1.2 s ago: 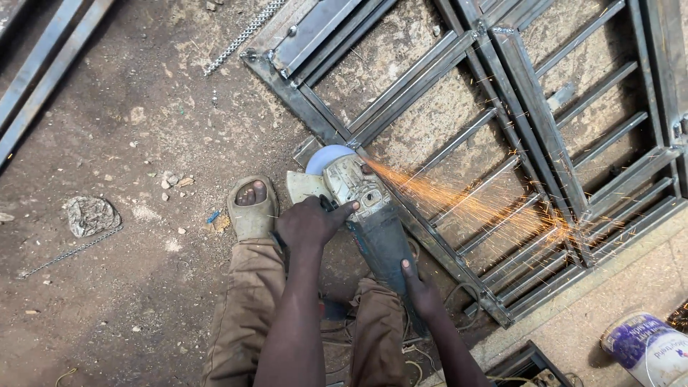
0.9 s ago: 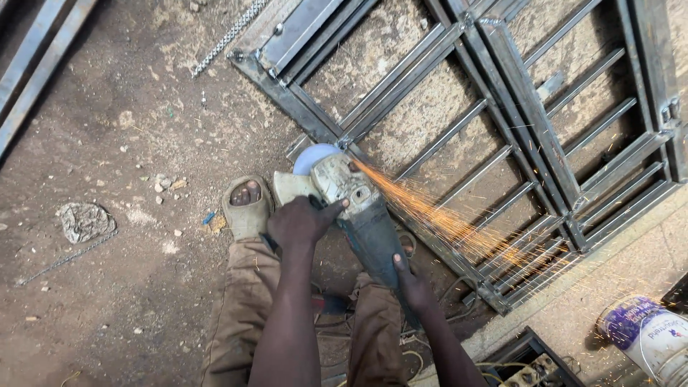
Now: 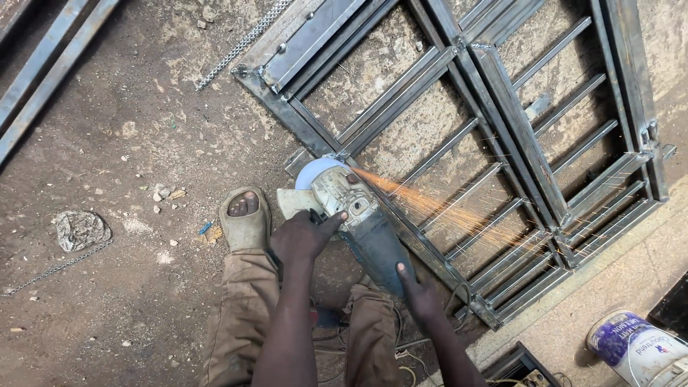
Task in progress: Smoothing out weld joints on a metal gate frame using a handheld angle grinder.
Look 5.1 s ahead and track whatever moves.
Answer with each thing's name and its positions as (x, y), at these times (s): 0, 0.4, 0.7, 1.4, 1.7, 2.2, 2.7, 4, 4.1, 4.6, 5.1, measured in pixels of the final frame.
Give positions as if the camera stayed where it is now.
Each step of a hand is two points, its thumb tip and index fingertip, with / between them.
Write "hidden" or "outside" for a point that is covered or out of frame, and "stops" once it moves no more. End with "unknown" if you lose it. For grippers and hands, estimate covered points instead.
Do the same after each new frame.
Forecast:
large angle grinder: (363, 224) (365, 223) (370, 223) (351, 201) (330, 179) (321, 163) (309, 152) (300, 161) (292, 156) (258, 145) (261, 144)
left hand: (345, 212)/(309, 223) (353, 211)/(318, 219) (359, 208)/(321, 223) (335, 184)/(298, 206) (306, 160)/(265, 180) (288, 146)/(266, 164) (282, 139)/(261, 165) (288, 129)/(248, 156) (280, 125)/(239, 156) (238, 111)/(197, 131) (179, 157)/(240, 121)
right hand: (402, 264)/(398, 268) (397, 271)/(391, 275) (405, 270)/(398, 281) (391, 242)/(386, 260) (371, 215)/(385, 222) (367, 194)/(389, 199) (348, 185)/(358, 190) (340, 202)/(326, 249) (331, 200)/(314, 245) (288, 195)/(273, 215) (292, 201)/(288, 223)

